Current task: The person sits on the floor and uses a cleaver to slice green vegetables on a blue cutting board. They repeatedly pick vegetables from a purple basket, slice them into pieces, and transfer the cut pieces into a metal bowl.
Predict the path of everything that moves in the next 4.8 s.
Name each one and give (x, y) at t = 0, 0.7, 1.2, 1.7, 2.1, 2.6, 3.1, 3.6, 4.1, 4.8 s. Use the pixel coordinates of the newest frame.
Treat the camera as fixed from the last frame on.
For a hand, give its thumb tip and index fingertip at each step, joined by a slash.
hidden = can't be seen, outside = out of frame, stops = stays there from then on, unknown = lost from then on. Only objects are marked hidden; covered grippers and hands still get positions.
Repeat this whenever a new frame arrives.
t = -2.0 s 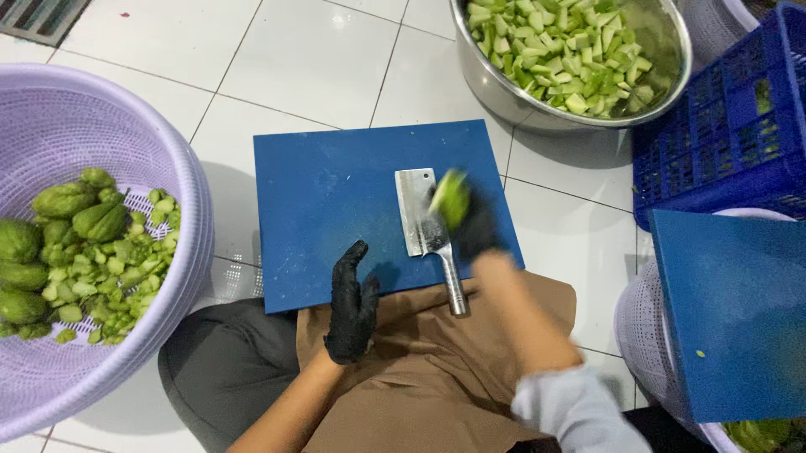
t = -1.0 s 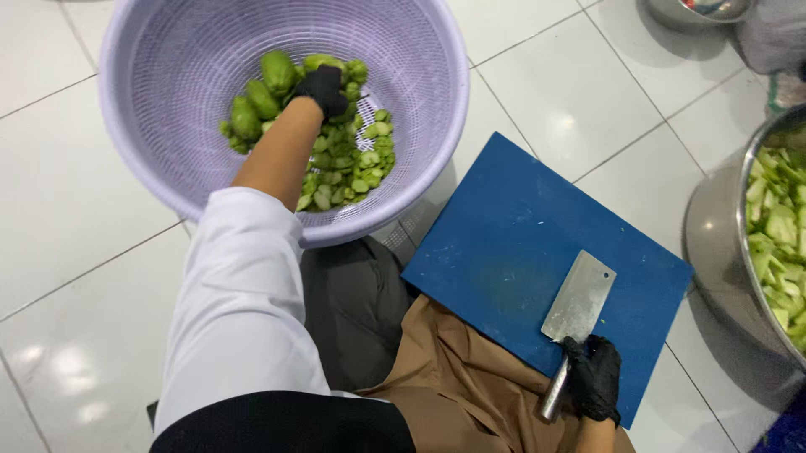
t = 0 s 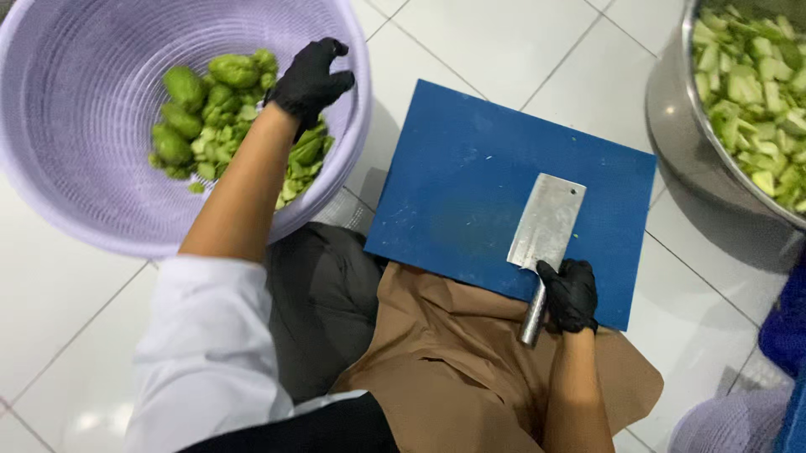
steel cleaver: (544, 233) (544, 240) (543, 238) (507, 219) (496, 216) (490, 196) (505, 216) (495, 213) (528, 209) (559, 217)
ridged green chayote: (306, 151) (396, 166) (448, 175) (470, 236) (468, 234) (466, 228) (469, 239) (468, 238) (467, 234) (459, 232)
left hand: (350, 75)/(344, 47) (315, 165)/(297, 125) (419, 203)/(426, 149) (467, 255)/(463, 219) (468, 256)/(463, 217) (470, 239)/(455, 206) (463, 256)/(477, 212) (468, 258)/(470, 209) (470, 255)/(471, 205) (519, 220)/(524, 224)
right hand: (539, 268)/(556, 281) (537, 274)/(557, 285) (536, 266)/(537, 257) (515, 261)/(518, 254) (506, 260)/(509, 249) (489, 241)/(499, 233) (512, 257)/(520, 249) (499, 264)/(506, 254) (527, 238)/(525, 235) (563, 256)/(561, 242)

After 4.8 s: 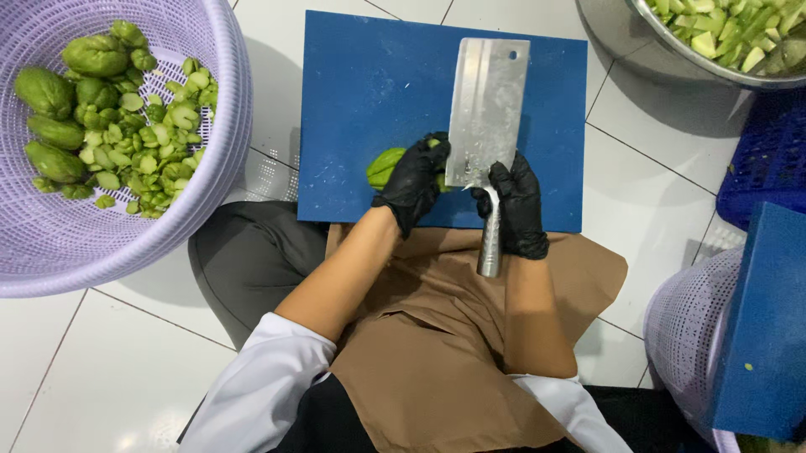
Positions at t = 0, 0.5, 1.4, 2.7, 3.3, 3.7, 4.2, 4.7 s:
steel cleaver: (486, 126) (511, 136) (467, 144) (443, 134) (445, 157) (429, 158) (418, 129) (431, 156)
ridged green chayote: (392, 169) (392, 169) (437, 163) (444, 160) (412, 166) (409, 167) (412, 164) (392, 164)
left hand: (447, 140)/(454, 143) (132, 81)/(80, 53) (442, 173)/(436, 143) (452, 176)/(442, 139) (404, 175)/(401, 148) (410, 176)/(404, 145) (407, 173)/(408, 141) (399, 165)/(384, 143)
right hand: (497, 166)/(494, 152) (511, 166)/(509, 162) (479, 199)/(482, 192) (450, 188)/(458, 174) (461, 202)/(470, 183) (443, 215)/(453, 188) (428, 171)/(430, 161) (438, 191)/(440, 181)

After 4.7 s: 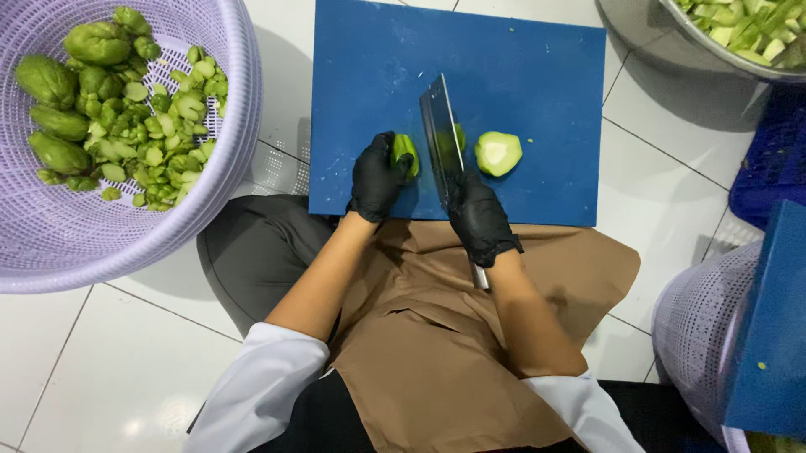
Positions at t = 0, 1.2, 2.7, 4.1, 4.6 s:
steel cleaver: (443, 148) (414, 127) (476, 146) (395, 176) (459, 146)
ridged green chayote: (403, 156) (406, 155) (450, 147) (335, 126) (417, 163)
left hand: (409, 157)/(395, 134) (404, 166)/(391, 131) (452, 146)/(453, 121) (320, 126)/(324, 102) (412, 173)/(402, 141)
right hand: (450, 184)/(452, 174) (423, 173)/(426, 159) (483, 188)/(483, 181) (412, 215)/(408, 205) (469, 192)/(474, 182)

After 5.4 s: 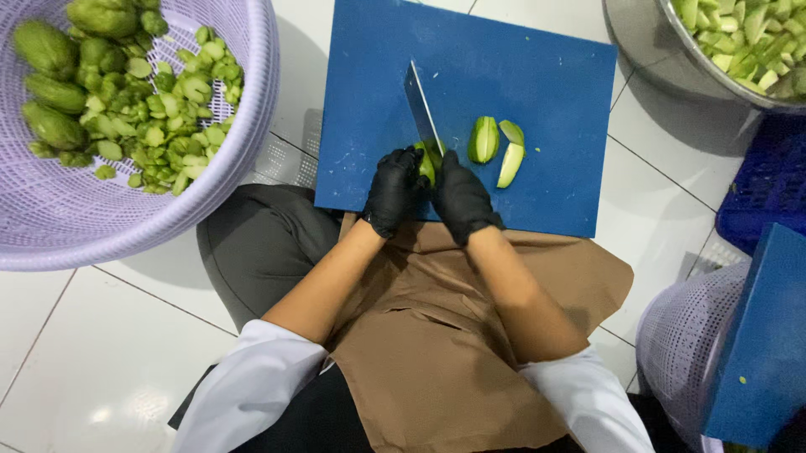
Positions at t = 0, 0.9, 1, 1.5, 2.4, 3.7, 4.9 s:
steel cleaver: (426, 123) (451, 157) (455, 160) (458, 163) (451, 155) (482, 159) (572, 152)
ridged green chayote: (426, 164) (420, 164) (422, 166) (422, 166) (422, 167) (443, 143) hidden
left hand: (423, 179)/(421, 150) (416, 164)/(415, 137) (420, 164)/(417, 138) (421, 164)/(417, 139) (420, 163)/(418, 143) (444, 150)/(441, 124) (436, 136)/(418, 103)
right hand: (442, 177)/(445, 158) (457, 198)/(461, 189) (461, 203)/(462, 190) (469, 201)/(466, 198) (463, 191)/(455, 185) (487, 192)/(484, 194) (556, 178)/(553, 176)

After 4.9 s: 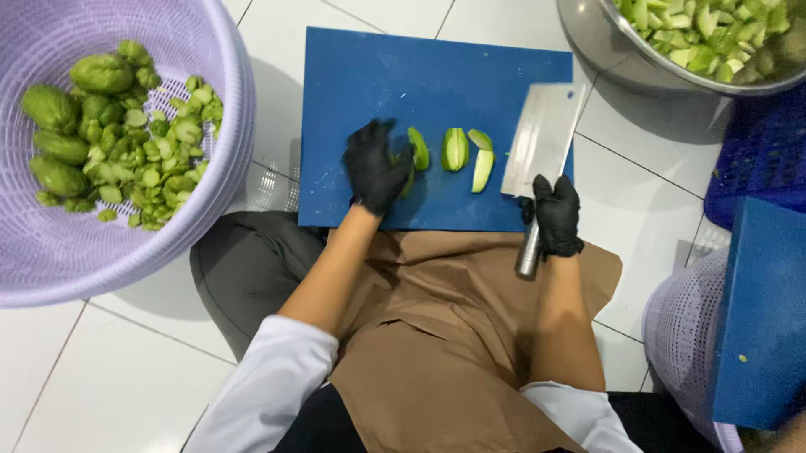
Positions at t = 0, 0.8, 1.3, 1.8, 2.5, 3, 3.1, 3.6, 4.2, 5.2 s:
steel cleaver: (542, 151) (448, 156) (539, 153) (521, 148) stops
bunch of pale chayote wedges: (405, 176) (385, 159) (389, 172) (396, 164) (443, 195) (647, 32) outside hidden hidden hidden
bunch of green chayote wedges: (453, 148) (453, 148) (453, 148) (453, 148) (453, 148) (453, 148) (453, 148) (447, 141) (443, 143) (465, 162)
left hand: (412, 151)/(391, 122) (412, 150)/(425, 142) (355, 148)/(355, 143) (423, 180)/(395, 138) (463, 204)/(453, 171) (400, 186)/(390, 156) (404, 183)/(388, 152) (441, 157)/(432, 121) (438, 141)/(437, 122) (452, 142)/(440, 114)
right hand: (533, 178)/(530, 177) (463, 188)/(456, 183) (540, 170)/(542, 167) (492, 171)/(520, 163) (465, 180)/(446, 168) (723, 9)/outside outside (445, 134)/(454, 115) (453, 137)/(446, 121) (476, 147)/(455, 132)

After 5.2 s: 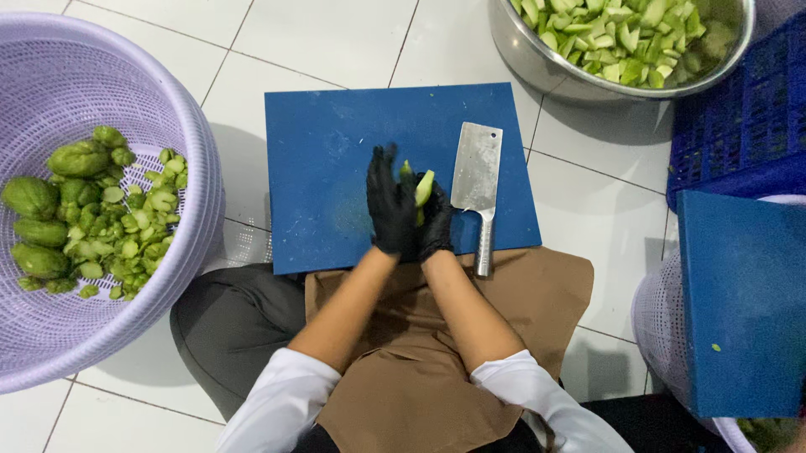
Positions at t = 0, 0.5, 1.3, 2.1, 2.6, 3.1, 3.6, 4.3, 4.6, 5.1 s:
steel cleaver: (476, 176) (476, 176) (476, 176) (476, 176) (476, 176) (476, 176) (476, 176) (477, 166) (476, 174) (432, 168)
bunch of green chayote wedges: (419, 193) (432, 202) hidden hidden hidden hidden hidden hidden hidden hidden
slender green chayote: (42, 232) (42, 232) (42, 232) hidden hidden (47, 202) (27, 208) (331, 130) (363, 161) (399, 199)
pear-shaped green chayote: (40, 260) (40, 260) (40, 260) hidden hidden hidden (64, 233) (294, 146) (317, 163) (301, 161)
left hand: (409, 175)/(394, 151) (399, 207)/(399, 181) (368, 178)/(366, 161) (65, 190)/(6, 209) (86, 192)/(54, 218) (92, 191)/(65, 217) (61, 191)/(29, 223) (345, 164)/(335, 127) (368, 181)/(364, 139) (404, 224)/(395, 185)
right hand: (435, 176)/(414, 166) (454, 177)/(439, 169) (384, 159)/(387, 136) (382, 190)/(380, 174) (383, 192)/(381, 177) (384, 191)/(385, 165) (381, 193)/(380, 178) (465, 204)/(482, 184) (471, 215)/(497, 201) (447, 211)/(452, 196)

